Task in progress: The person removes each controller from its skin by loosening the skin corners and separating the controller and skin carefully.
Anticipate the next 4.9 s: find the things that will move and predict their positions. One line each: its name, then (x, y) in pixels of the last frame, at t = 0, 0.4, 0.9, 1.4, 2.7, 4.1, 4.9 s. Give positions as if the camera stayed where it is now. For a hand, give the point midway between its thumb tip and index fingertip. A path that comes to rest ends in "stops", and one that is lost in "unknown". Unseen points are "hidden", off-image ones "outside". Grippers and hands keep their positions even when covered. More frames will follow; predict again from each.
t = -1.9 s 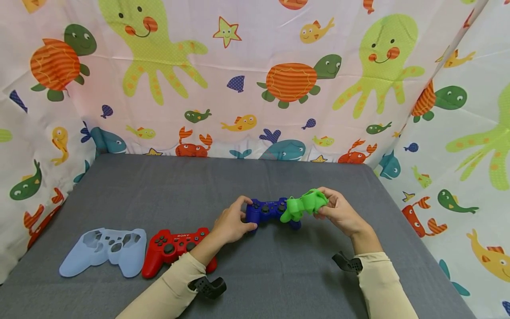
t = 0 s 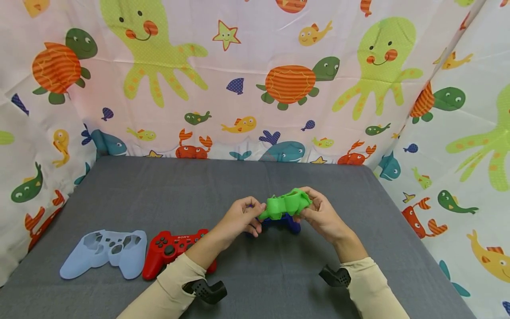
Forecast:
green silicone controller skin: (285, 205) (268, 197) (270, 196) (271, 195) (273, 201) (274, 193) (276, 199)
left hand: (265, 208) (250, 190) (248, 194) (250, 186) (253, 198) (256, 186) (258, 194)
right hand: (295, 201) (289, 194) (299, 191) (297, 190) (298, 188) (301, 188) (299, 193)

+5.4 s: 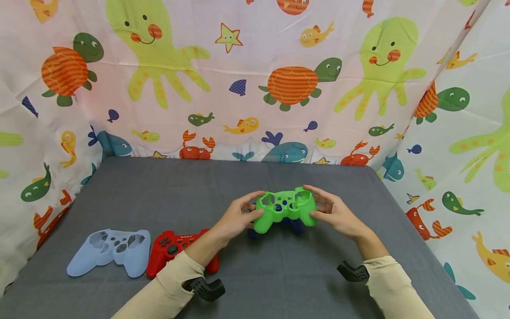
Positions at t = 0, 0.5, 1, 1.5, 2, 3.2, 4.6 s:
green silicone controller skin: (285, 206) (294, 210) (304, 213) (314, 215) (325, 218) (350, 230) (374, 235)
left hand: (266, 201) (276, 205) (286, 209) (297, 212) (308, 215) (335, 229) (358, 237)
right hand: (306, 199) (314, 202) (324, 206) (333, 208) (343, 210) (364, 222) (386, 226)

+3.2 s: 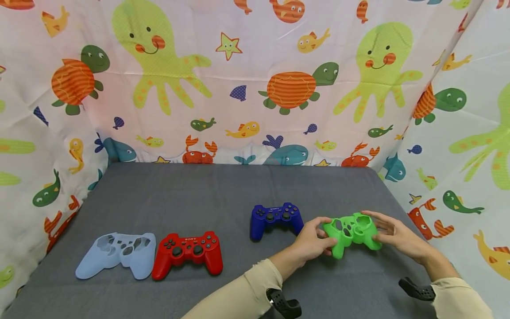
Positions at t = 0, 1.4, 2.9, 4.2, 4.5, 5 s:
green silicone controller skin: (351, 230) (374, 235) (385, 243) stops
left hand: (336, 229) (358, 237) (364, 241) (340, 238) (335, 236) (319, 234)
right hand: (365, 222) (387, 226) (394, 235) (383, 216) (372, 212) (351, 212)

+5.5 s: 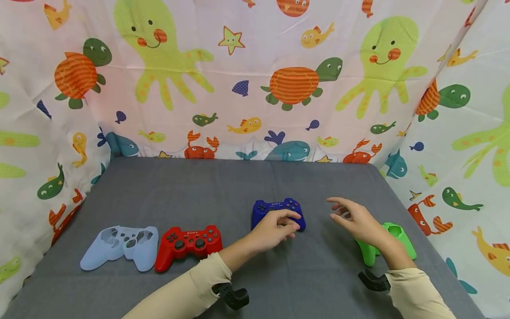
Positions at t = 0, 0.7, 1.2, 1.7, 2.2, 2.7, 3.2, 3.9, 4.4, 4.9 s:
dark blue game controller: (277, 210) (277, 210) (277, 210) (278, 212) (277, 212) (278, 212) (286, 214) (300, 221) (311, 223) (322, 227)
left hand: (302, 220) (272, 203) (258, 198) (261, 209) (261, 211) (262, 210) (268, 214) (281, 220) (292, 223) (303, 227)
right hand: (329, 207) (306, 203) (299, 204) (295, 208) (294, 210) (296, 210) (303, 213) (316, 218) (327, 221) (338, 225)

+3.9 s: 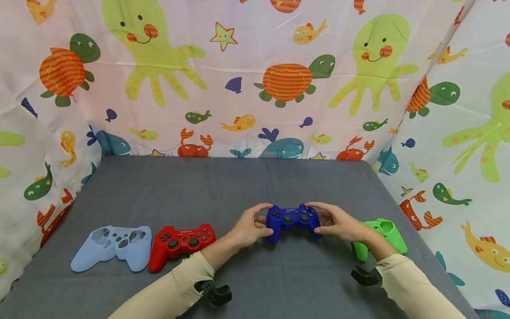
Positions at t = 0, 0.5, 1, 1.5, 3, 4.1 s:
dark blue game controller: (293, 218) (305, 220) (315, 224) (323, 229) (328, 240) (327, 241)
left hand: (275, 217) (286, 221) (297, 224) (303, 229) (306, 240) (305, 243)
right hand: (310, 215) (321, 218) (331, 222) (337, 227) (343, 236) (343, 237)

